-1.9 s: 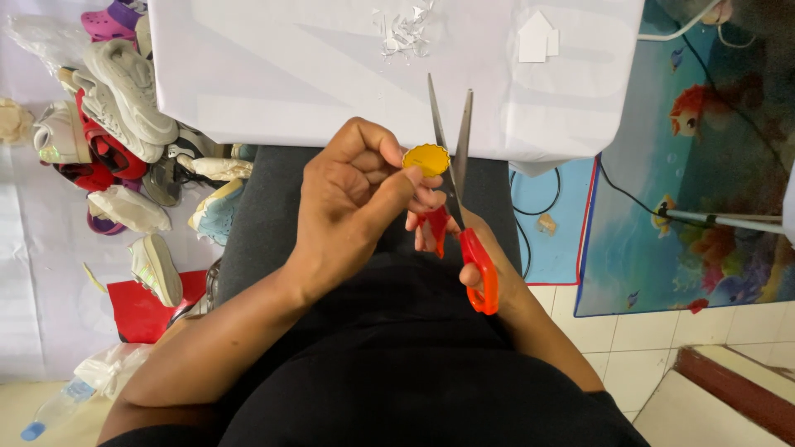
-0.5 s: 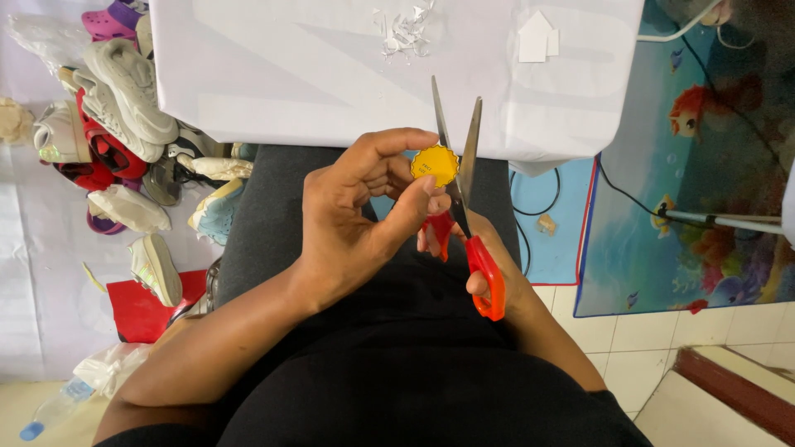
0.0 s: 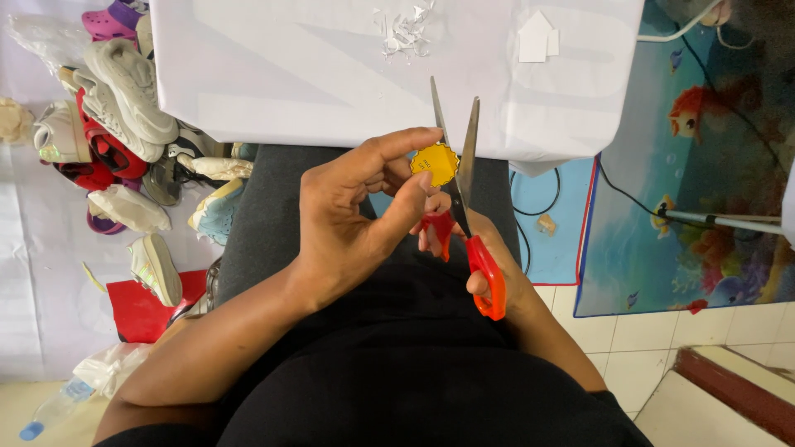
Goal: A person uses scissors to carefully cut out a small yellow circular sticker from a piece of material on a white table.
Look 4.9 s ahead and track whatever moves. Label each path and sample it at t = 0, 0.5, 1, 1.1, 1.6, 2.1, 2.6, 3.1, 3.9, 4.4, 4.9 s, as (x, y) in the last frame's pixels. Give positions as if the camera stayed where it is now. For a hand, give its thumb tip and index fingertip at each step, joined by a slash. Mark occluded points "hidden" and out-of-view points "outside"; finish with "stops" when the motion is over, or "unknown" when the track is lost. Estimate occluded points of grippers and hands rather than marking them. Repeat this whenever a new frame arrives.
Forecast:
red-handled scissors: (460, 214) (458, 214) (453, 210) (453, 210) (453, 206) (451, 195) (470, 167) (492, 117) (490, 80) (523, 91) (505, 56)
yellow scalloped circular sticker: (435, 165) (433, 164) (428, 161) (427, 161) (430, 160) (428, 153) (430, 132) (442, 62) outside outside outside
left hand: (430, 176)/(435, 136) (428, 177)/(434, 135) (423, 175)/(427, 133) (422, 173)/(427, 131) (432, 176)/(427, 138) (429, 163)/(425, 133) (430, 146)/(428, 116) (436, 86)/(432, 34) outside outside outside
right hand: (482, 284)/(421, 215) (473, 282)/(419, 227) (464, 271)/(421, 225) (462, 271)/(419, 224) (458, 263)/(419, 218) (450, 253)/(416, 210) (483, 218)/(423, 163) (507, 188)/(439, 144) (486, 141)/(445, 134) (448, 165)/(447, 126) (521, 121)/(473, 136)

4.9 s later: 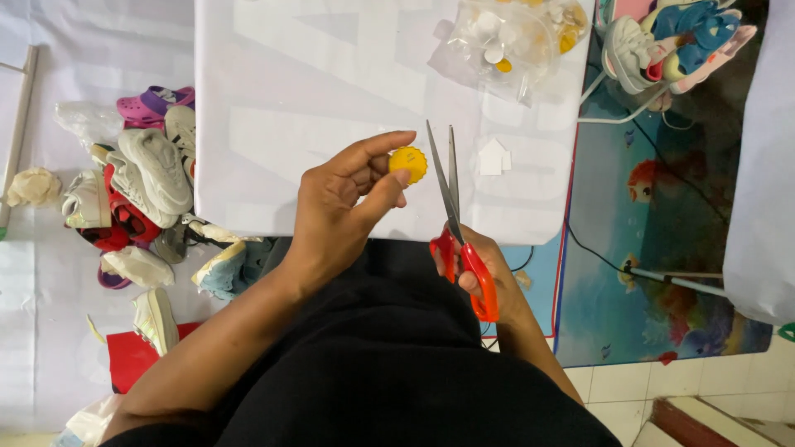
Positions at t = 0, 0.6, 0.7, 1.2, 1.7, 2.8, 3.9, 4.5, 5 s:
yellow scalloped circular sticker: (407, 165) (424, 178) (425, 179) (428, 186) (430, 188) (429, 190) (428, 194) stops
left hand: (399, 178)/(406, 144) (413, 186)/(413, 161) (415, 187)/(413, 161) (420, 190)/(418, 166) (421, 193)/(419, 170) (418, 197)/(419, 172) (416, 199)/(417, 174) stops

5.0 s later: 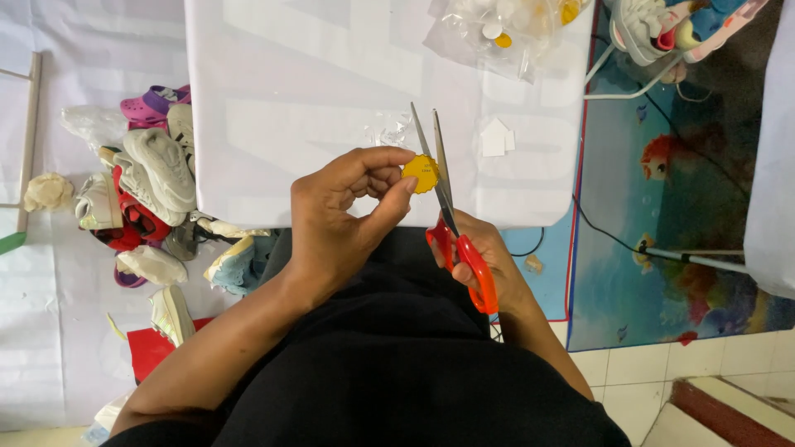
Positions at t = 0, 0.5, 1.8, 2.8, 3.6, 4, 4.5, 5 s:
left hand: (409, 180)/(408, 154) (410, 181)/(407, 154) (403, 165)/(410, 157) (408, 164)/(415, 157) (409, 165)/(414, 157) (405, 163)/(412, 155) (406, 163)/(411, 154) (405, 171)/(414, 150)
right hand: (453, 268)/(437, 265) (455, 273)/(432, 265) (459, 295)/(425, 274) (456, 296)/(426, 279) (454, 293)/(424, 277) (454, 289)/(425, 275) (449, 285)/(424, 273) (443, 288)/(418, 248)

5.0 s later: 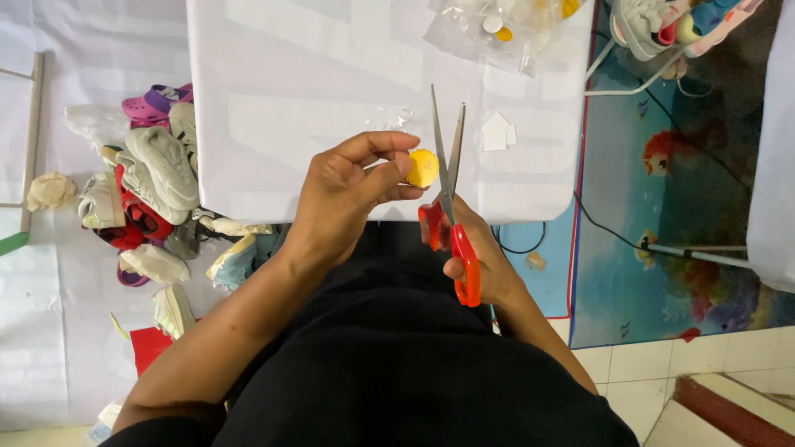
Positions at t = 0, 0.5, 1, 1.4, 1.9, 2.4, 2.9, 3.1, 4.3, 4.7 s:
red-handled scissors: (448, 205) (451, 204) (442, 213) (457, 212) (470, 208) (450, 217) (451, 218) (447, 220) (443, 222) (440, 225)
yellow scalloped circular sticker: (421, 168) (412, 157) (412, 149) (397, 148) (389, 136) (403, 146) (420, 165) stops
left hand: (407, 161)/(415, 140) (403, 170)/(404, 164) (405, 169)/(406, 158) (399, 155)/(401, 141) (384, 141)/(383, 109) (394, 152)/(396, 128) (412, 170)/(414, 148) (415, 175)/(417, 151) (419, 180)/(416, 154) (419, 181)/(408, 155)
right hand: (446, 277)/(420, 241) (447, 275)/(421, 238) (440, 277)/(424, 252) (411, 254)/(422, 226) (432, 240)/(452, 227) (445, 263)/(440, 256) (444, 270)/(427, 246) (443, 272)/(420, 236) (440, 276)/(414, 243) (437, 279)/(410, 244)

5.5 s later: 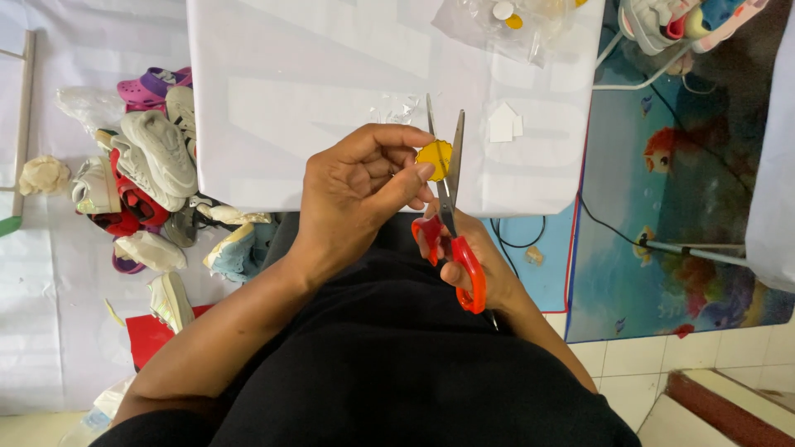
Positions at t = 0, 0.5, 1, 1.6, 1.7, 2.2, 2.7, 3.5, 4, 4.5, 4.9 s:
red-handled scissors: (447, 216) (447, 214) (444, 212) (443, 208) (443, 206) (440, 203) (499, 182) (523, 140) stops
yellow scalloped circular sticker: (434, 160) (431, 158) (430, 157) (428, 153) (427, 151) (422, 148) (406, 134) (431, 165) stops
left hand: (428, 167)/(431, 142) (428, 166)/(430, 142) (425, 164)/(427, 140) (424, 160)/(424, 135) (425, 159)/(424, 134) (418, 154)/(417, 133) (400, 142)/(392, 123) (430, 170)/(422, 153) (431, 169)/(425, 153) stops
right hand: (444, 269)/(420, 238) (444, 269)/(423, 243) (443, 265)/(427, 249) (443, 260)/(423, 239) (440, 257)/(425, 238) (431, 251)/(421, 235) (440, 234)/(431, 197) (445, 184)/(439, 173) (446, 184)/(443, 171) stops

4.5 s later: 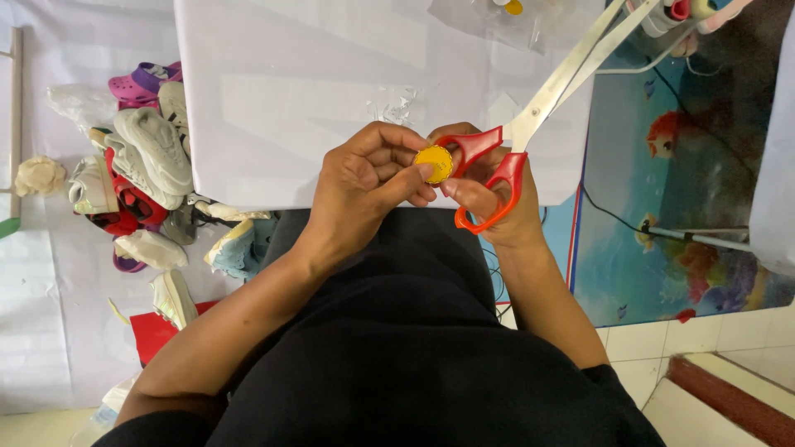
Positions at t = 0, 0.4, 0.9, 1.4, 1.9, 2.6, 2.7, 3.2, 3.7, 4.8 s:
red-handled scissors: (522, 128) (521, 129) (524, 133) (526, 132) (526, 132) (527, 121) (518, 119) (477, 167) (448, 205) (445, 207)
yellow scalloped circular sticker: (432, 164) (432, 164) (431, 165) (432, 165) (433, 169) (431, 170) (433, 174) (406, 145) (426, 159) (425, 160)
left hand: (434, 168)/(426, 151) (432, 168)/(427, 152) (432, 170)/(425, 152) (432, 171)/(426, 153) (432, 176)/(425, 155) (434, 176)/(437, 147) (435, 180)/(438, 151) (406, 153)/(404, 137) (429, 171)/(423, 156) (432, 179)/(427, 145)
right hand: (446, 184)/(445, 177) (444, 184)/(444, 172) (443, 187)/(447, 176) (446, 184)/(449, 178) (444, 184)/(451, 170) (444, 188)/(449, 182) (440, 187)/(443, 178) (458, 215)/(443, 221) (454, 275)/(397, 230) (424, 278)/(411, 245)

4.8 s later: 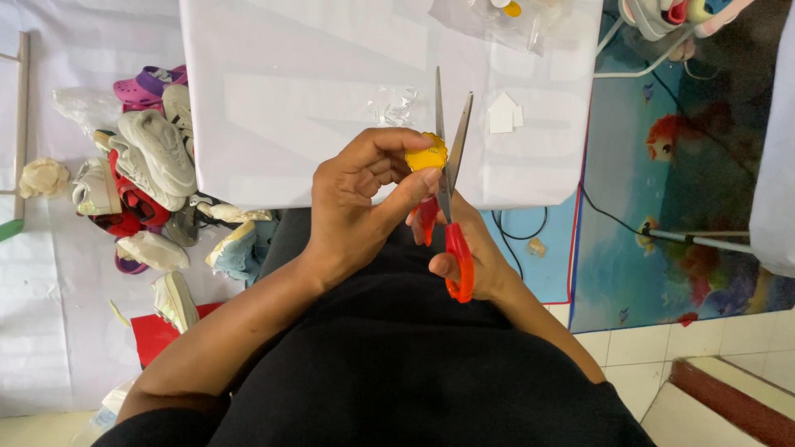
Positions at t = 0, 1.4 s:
red-handled scissors: (446, 201) (571, 191)
yellow scalloped circular sticker: (426, 153) (433, 169)
left hand: (433, 172)/(428, 138) (440, 192)/(436, 152)
right hand: (426, 270)/(412, 241) (463, 217)/(457, 180)

